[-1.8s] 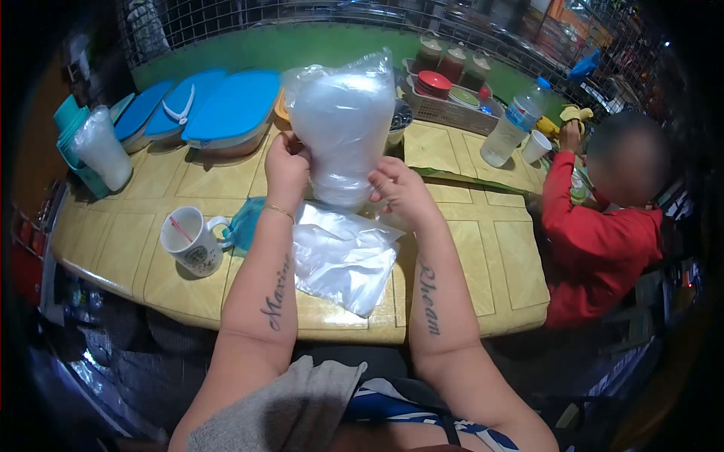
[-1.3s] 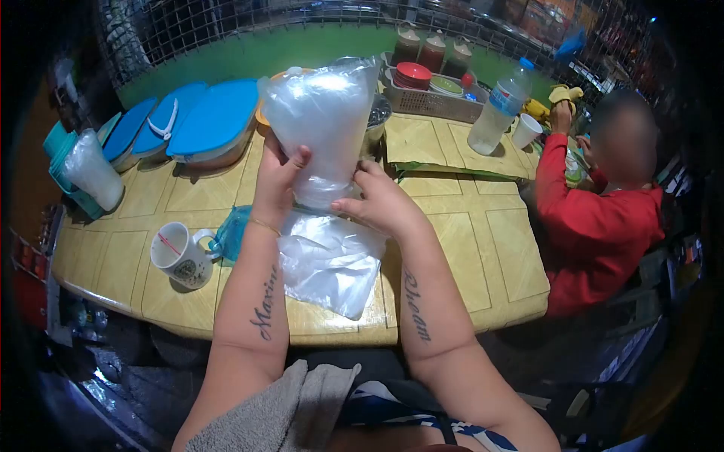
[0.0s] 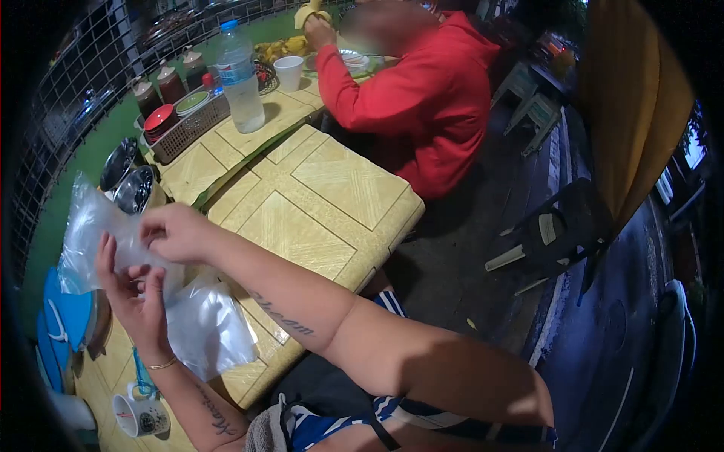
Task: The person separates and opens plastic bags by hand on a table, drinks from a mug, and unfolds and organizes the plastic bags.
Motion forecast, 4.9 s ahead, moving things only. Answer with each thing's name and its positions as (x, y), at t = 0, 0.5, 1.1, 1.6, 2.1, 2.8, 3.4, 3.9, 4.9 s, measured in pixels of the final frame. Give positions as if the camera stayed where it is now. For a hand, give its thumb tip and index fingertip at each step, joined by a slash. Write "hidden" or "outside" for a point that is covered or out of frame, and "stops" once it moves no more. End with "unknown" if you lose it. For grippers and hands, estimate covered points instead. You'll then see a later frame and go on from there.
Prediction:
thin clear plastic bag: (145, 251) (121, 285) (145, 259) (146, 278) (145, 299) (131, 290) (156, 275) (131, 279) (139, 268)
left hand: (148, 267)/(118, 243) (113, 272)/(114, 269) (146, 262)/(128, 249) (121, 268)/(120, 273) (100, 279)/(102, 286) (80, 297)/(85, 298) (128, 285)/(106, 283) (163, 263)/(160, 258) (119, 287)/(112, 277)
right hand: (152, 248)/(146, 240) (152, 307)/(131, 266) (163, 259)/(153, 245) (179, 262)/(172, 263) (176, 304)/(158, 278) (167, 263)/(164, 255) (173, 232)/(171, 230) (166, 245)/(170, 246) (162, 233)/(171, 235)

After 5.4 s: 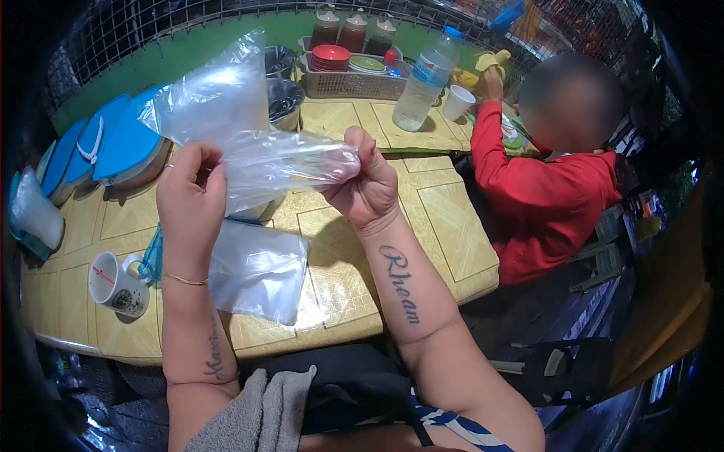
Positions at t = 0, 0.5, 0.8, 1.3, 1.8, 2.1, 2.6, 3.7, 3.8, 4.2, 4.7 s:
upright bundle of nested clear plastic bags: (217, 104) (217, 104) (217, 104) (217, 104) (217, 104) (217, 104) (217, 104) (237, 132) (238, 131) (227, 137) (228, 132)
thin clear plastic bag: (281, 167) (265, 155) (295, 188) (256, 212) (195, 50) (195, 88) (216, 106) (238, 108) (239, 109) (225, 113) hidden
left hand: (220, 171)/(217, 159) (298, 204)/(298, 167) (306, 229)/(302, 224) (191, 181)/(212, 171) (137, 103)/(147, 68) (153, 143)/(168, 108) (187, 155)/(194, 133) (219, 187)/(206, 181) (222, 192)/(206, 186) (195, 166)/(183, 144) (139, 159)/(135, 164)
right hand: (374, 137)/(362, 151) (343, 139)/(325, 144) (338, 204)/(312, 149) (348, 179)/(330, 181) (286, 21)/(262, 11) (297, 63)/(252, 67) (283, 127)/(253, 114) (276, 158)/(270, 148) (275, 158)/(268, 148) (285, 126)/(276, 106) (319, 123)/(311, 129)

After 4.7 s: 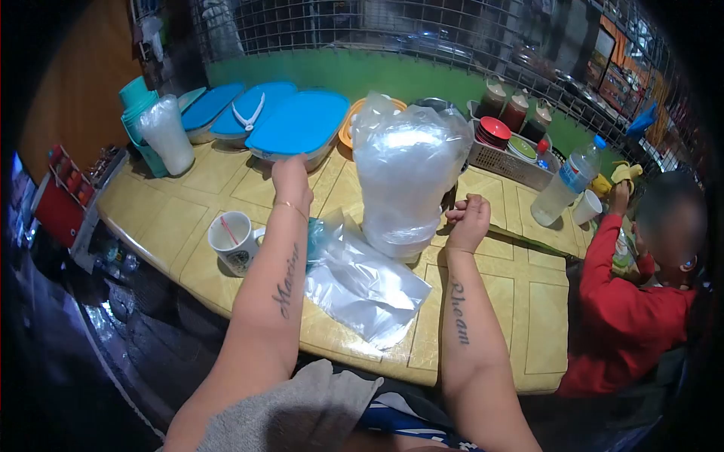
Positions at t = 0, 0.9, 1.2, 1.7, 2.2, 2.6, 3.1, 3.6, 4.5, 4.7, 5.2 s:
left hand: (304, 153)/(296, 154) (323, 151)/(319, 141) (312, 145)/(314, 143) (307, 151)/(307, 150) (315, 141)/(313, 141) (355, 97)/(356, 93) (337, 390)/(404, 385) outside/(423, 440) (367, 304)/(408, 282) (328, 299)/(375, 278) (266, 280)/(309, 255)
right hand: (476, 195)/(466, 197) (461, 192)/(456, 196) (461, 191)/(456, 196) (462, 191)/(456, 196) (459, 190)/(454, 196) (458, 192)/(455, 197) (457, 194)/(454, 198) (507, 192)/(501, 194) (489, 217)/(485, 223) (484, 220)/(481, 225) (492, 219)/(487, 223)

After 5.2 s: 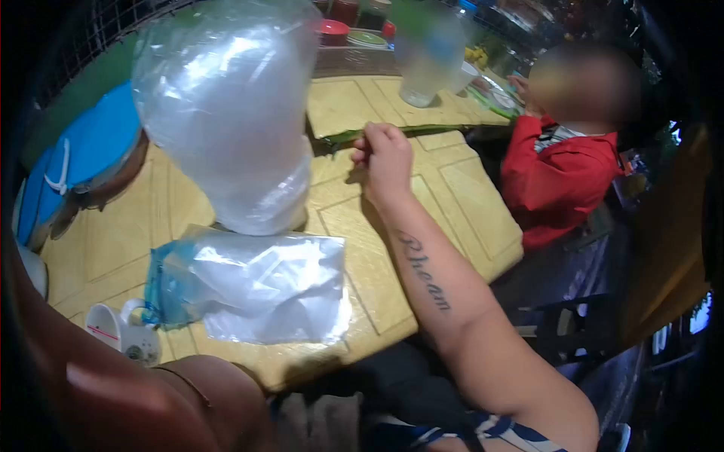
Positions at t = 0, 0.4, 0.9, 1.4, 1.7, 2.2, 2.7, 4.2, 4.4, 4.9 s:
thin clear plastic bag: hidden hidden hidden hidden hidden (282, 292) (254, 279) (350, 277) (332, 256) (321, 234)
flat stack of clear plastic bags: (271, 287) (271, 287) (271, 287) (271, 287) (271, 287) (271, 287) (271, 287) (271, 287) (271, 287) (298, 341)
right hand: (368, 125)/(365, 132) (366, 135)/(364, 144) (347, 150)/(350, 153) (360, 137)/(361, 140) (387, 120)/(384, 122) (288, 237)/(286, 211) (301, 194)/(303, 179) (341, 181)/(337, 178) (356, 150)/(350, 150) (391, 126)/(377, 131)

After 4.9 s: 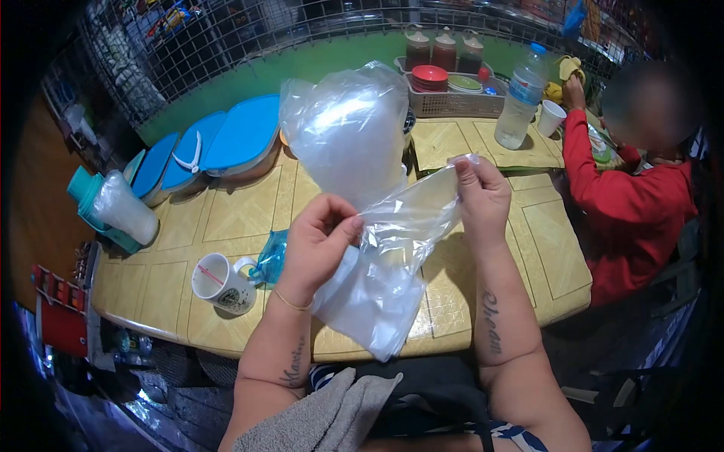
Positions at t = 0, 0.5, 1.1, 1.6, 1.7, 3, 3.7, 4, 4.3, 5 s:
thin clear plastic bag: (402, 232) (406, 226) (405, 212) (399, 215) (397, 216) (367, 228) (359, 222) (345, 216) (358, 211) (377, 212)
flat stack of clear plastic bags: (368, 307) (363, 327) stops
left hand: (361, 223)/(356, 218) (355, 216)/(357, 204) (355, 213)/(345, 198) (342, 206)/(336, 198) (340, 205)/(331, 197) (325, 197)/(327, 205) (392, 270)/(395, 262) (385, 241)/(379, 225) (396, 249)/(379, 232) (344, 216)/(334, 221)
right hand: (457, 163)/(451, 166) (474, 161)/(462, 163) (483, 159)/(468, 160) (470, 158)/(460, 163) (462, 160)/(457, 164) (404, 212)/(404, 204) (393, 207)/(392, 211) (387, 220)/(386, 222) (377, 236)/(381, 231) (412, 208)/(418, 193)

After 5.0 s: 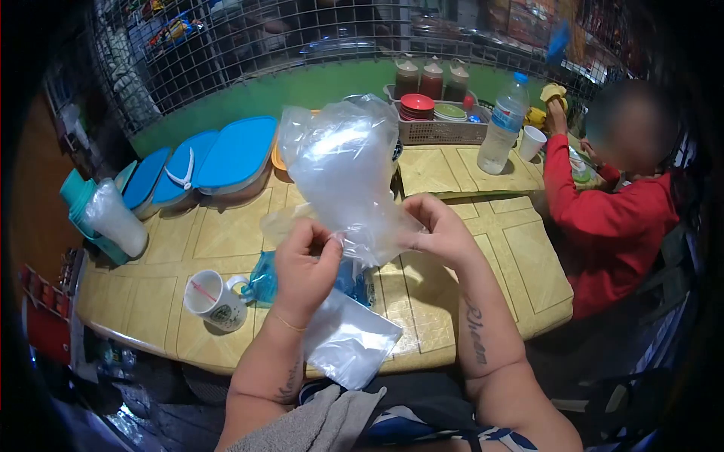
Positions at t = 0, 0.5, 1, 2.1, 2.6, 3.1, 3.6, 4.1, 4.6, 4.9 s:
thin clear plastic bag: (368, 235) (375, 253) (388, 259) (386, 267) (388, 266) (366, 260) (338, 280) (357, 308) (354, 215) (329, 132)
left hand: (337, 238)/(329, 242) (345, 242)/(336, 244) (355, 249)/(348, 250) (360, 250)/(352, 251) (362, 250)/(353, 252) (347, 242)/(338, 246) (331, 233)/(325, 239) (355, 283)/(361, 256) (250, 182)/(265, 156) (247, 129)/(270, 120)
right hand: (400, 231)/(405, 217) outside (557, 441)/(595, 443) (593, 426)/(624, 420) (603, 427)/(632, 415) (394, 310)/(407, 296) (351, 266)/(350, 247) (384, 263)/(369, 257) (434, 139)/(422, 95) (391, 89)/(383, 83)

